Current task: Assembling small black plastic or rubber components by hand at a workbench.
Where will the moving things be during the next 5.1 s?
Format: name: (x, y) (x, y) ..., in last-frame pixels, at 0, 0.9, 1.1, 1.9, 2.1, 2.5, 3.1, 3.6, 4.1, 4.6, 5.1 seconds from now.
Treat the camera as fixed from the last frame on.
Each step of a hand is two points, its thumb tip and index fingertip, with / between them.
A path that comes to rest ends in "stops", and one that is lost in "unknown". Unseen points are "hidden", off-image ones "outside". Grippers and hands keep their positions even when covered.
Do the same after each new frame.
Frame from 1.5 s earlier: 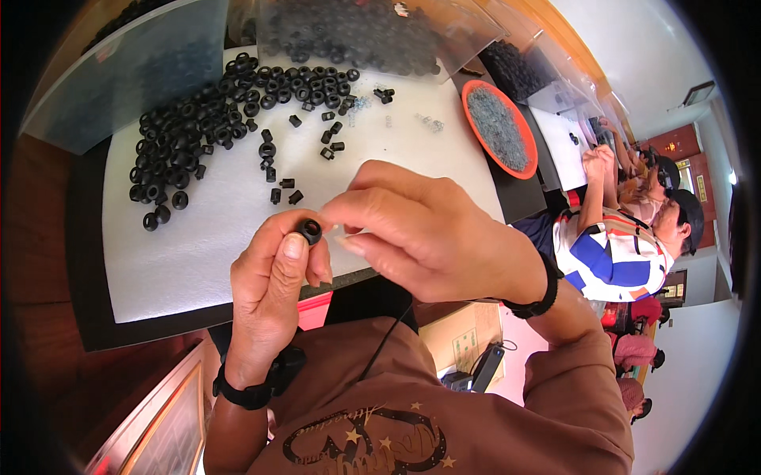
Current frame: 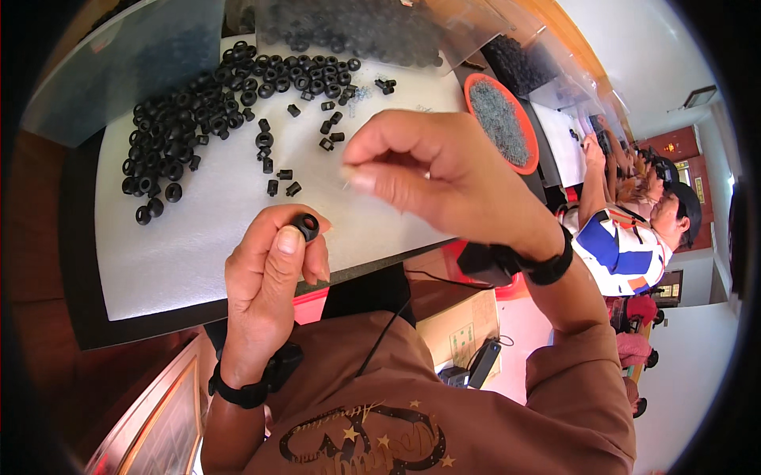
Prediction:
round black cord-lock shell: (306, 226) (297, 223) (312, 229) (322, 238) (322, 240) (318, 236) (305, 234) (302, 247) (308, 254) (315, 261) (311, 275)
small metal spring: (347, 182) (324, 217) (318, 226) (329, 237) (329, 239) (321, 236) (312, 232) (310, 247) hidden hidden hidden
black cord-lock plunger: (326, 144) (326, 144) (326, 144) (326, 144) (329, 152) (337, 172) (350, 203) (333, 250) (332, 264) (332, 265) (323, 279)
left hand: (293, 225)/(324, 226) (283, 218)/(321, 215) (292, 221)/(326, 229) (303, 229)/(335, 242) (305, 229)/(335, 242) (301, 227)/(329, 240) (283, 219)/(319, 239) (275, 225)/(311, 257) (286, 230)/(315, 263) (294, 237)/(319, 270) (296, 245)/(314, 271)
right hand: (369, 173)/(372, 170) (360, 274)/(321, 228) (354, 245)/(327, 198) (367, 150)/(356, 139) (353, 158)/(349, 148) (349, 156)/(335, 139) (358, 217)/(352, 201) (346, 261)/(336, 236) (344, 283)/(341, 243) (346, 282)/(362, 252) (347, 284)/(361, 267)

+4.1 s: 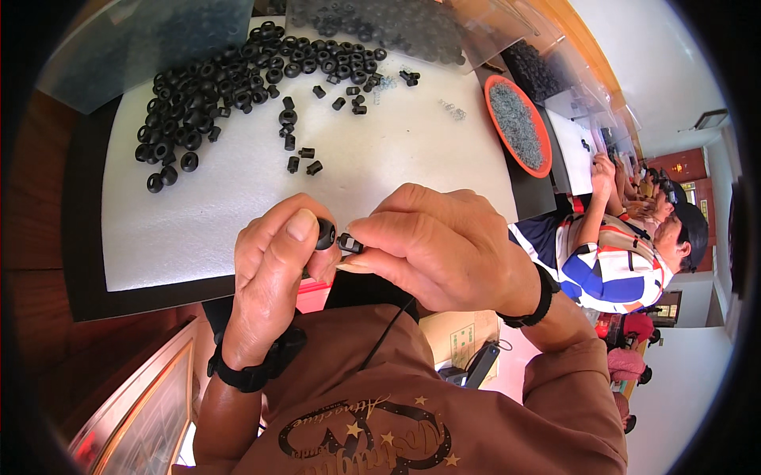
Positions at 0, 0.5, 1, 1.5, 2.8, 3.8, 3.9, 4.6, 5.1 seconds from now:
round black cord-lock shell: (323, 234) (330, 241) (326, 255) (320, 252) outside hidden hidden hidden hidden
black cord-lock plunger: (350, 243) (349, 244) (338, 258) hidden hidden hidden hidden hidden hidden
left hand: (303, 207)/(329, 245) (312, 214)/(332, 252) (313, 223)/(326, 254) (305, 220)/(319, 263) (314, 217)/(327, 277) (330, 220)/(329, 274) (330, 219)/(330, 274) (340, 223)/(333, 271) (331, 216)/(329, 270)
right hand: (359, 265)/(360, 222) (361, 264)/(380, 234) (363, 266)/(379, 248) (325, 272)/(310, 231) (449, 19)/(436, 1) (388, 94)/(378, 83) (391, 87)/(380, 75) (394, 119)/(376, 107) (373, 127)/(378, 115)

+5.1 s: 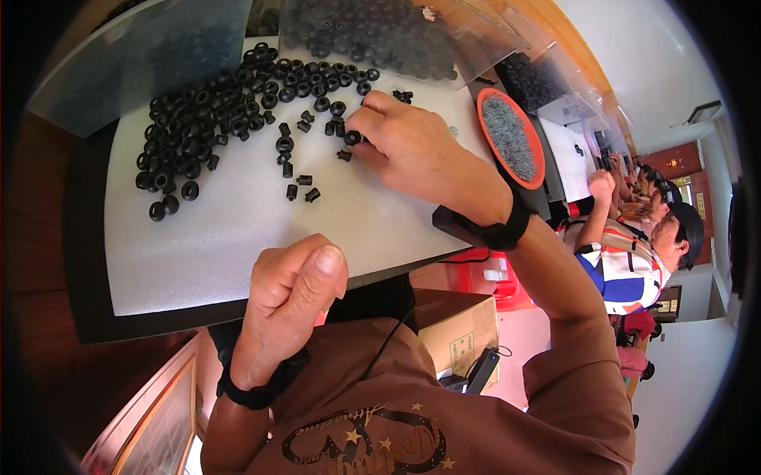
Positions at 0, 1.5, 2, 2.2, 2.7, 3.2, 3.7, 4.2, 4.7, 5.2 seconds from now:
round black cord-lock shell: (353, 138) (315, 261) (329, 264) (329, 267) (322, 254) (325, 253) (336, 264) (335, 266) stops
left hand: (330, 246)/(329, 294) (287, 229)/(331, 247) (305, 240)/(337, 253) (306, 246)/(339, 253) (303, 242)/(334, 250) (312, 240)/(332, 253) (322, 251)/(333, 270) stops
right hand: (367, 149)/(371, 137) (328, 275)/(316, 236) (338, 280)/(326, 241) (335, 285)/(323, 246) (367, 269)/(345, 221) (393, 168)/(384, 144) (398, 92)/(395, 86) (399, 131)/(396, 125) (415, 152)/(410, 140) (436, 151)/(423, 139)

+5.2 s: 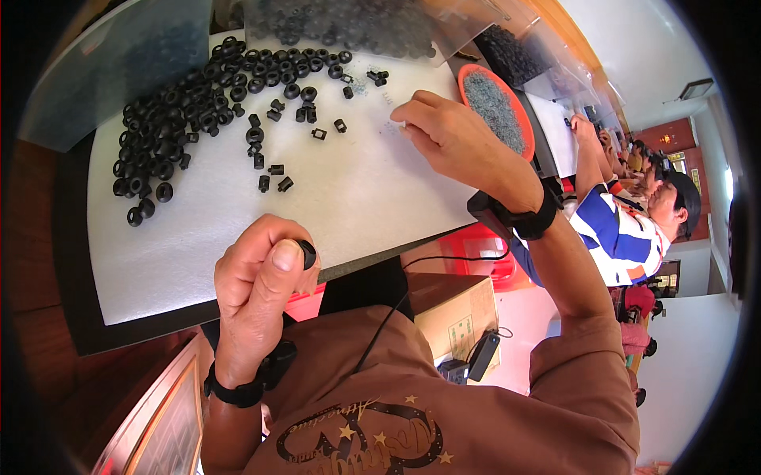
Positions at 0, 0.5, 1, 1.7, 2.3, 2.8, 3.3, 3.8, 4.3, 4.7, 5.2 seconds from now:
round black cord-lock shell: (306, 254) (304, 246) (302, 238) (295, 232) (292, 229) (292, 233) (291, 236) (293, 240) (296, 241) (296, 243) (296, 248)
small metal spring: hidden hidden hidden (318, 187) (290, 216) (296, 226) (295, 231) (299, 236) (302, 238) (302, 239) hidden
black cord-lock plunger: (319, 133) (319, 133) (319, 133) (319, 133) (319, 133) (319, 133) (319, 133) (316, 130) (312, 133) (327, 221) (309, 256)
right hand: (417, 130)/(402, 118) (406, 138)/(405, 129) (401, 133)/(399, 123) (327, 198)/(330, 194) (314, 225)/(302, 223) (337, 239)/(295, 197) (331, 232)/(304, 204) (340, 136)/(332, 129) (335, 141)/(331, 128) (351, 227)/(342, 212) (325, 271)/(316, 238)

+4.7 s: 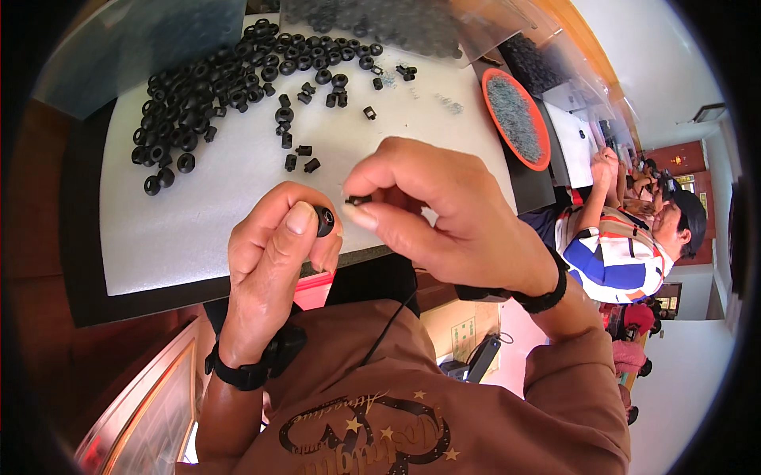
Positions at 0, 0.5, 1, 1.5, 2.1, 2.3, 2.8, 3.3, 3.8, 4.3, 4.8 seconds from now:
black cord-lock plunger: (358, 199) (338, 231) (340, 234) (342, 229) (340, 231) (334, 230) (335, 229) (334, 221) (330, 218) (331, 225) (333, 230)
left hand: (303, 203)/(333, 222) (299, 202)/(332, 221) (301, 204)/(329, 231) (303, 203)/(332, 229) (305, 204)/(333, 231) (298, 201)/(332, 229) (296, 201)/(331, 230) (297, 195)/(331, 225) (287, 192)/(329, 220) (281, 187)/(328, 224) (285, 194)/(328, 228)
right hand: (378, 209)/(371, 193) (350, 250)/(347, 215) (351, 252)/(351, 221) (353, 252)/(355, 220) (351, 250)/(357, 221) (351, 247)/(346, 220) (353, 247)/(345, 214) (348, 236)/(337, 213) (349, 230)/(341, 214) (347, 240)/(344, 214) (351, 245)/(359, 228)

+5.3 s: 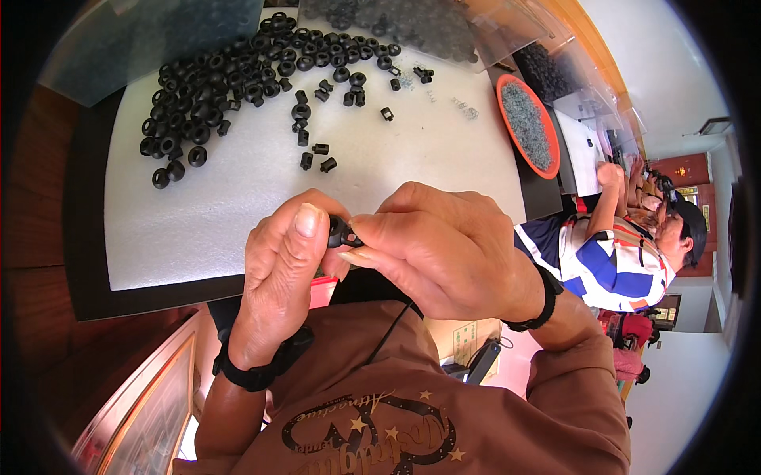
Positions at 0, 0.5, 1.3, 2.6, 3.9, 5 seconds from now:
round black cord-lock shell: (335, 232) (333, 249) (325, 224) (331, 224) (332, 240) (525, 88)
black cord-lock plunger: (352, 237) (346, 257) (335, 234) (353, 232) hidden hidden
left hand: (304, 197)/(346, 231) (314, 205)/(335, 259) (297, 178)/(336, 235) (295, 188)/(341, 235) (321, 192)/(334, 258) (340, 210)/(346, 264)
right hand: (366, 254)/(381, 240) (346, 274)/(343, 223) (334, 253)/(345, 210) (373, 254)/(355, 200) (340, 262)/(327, 220) (520, 110)/(515, 66)

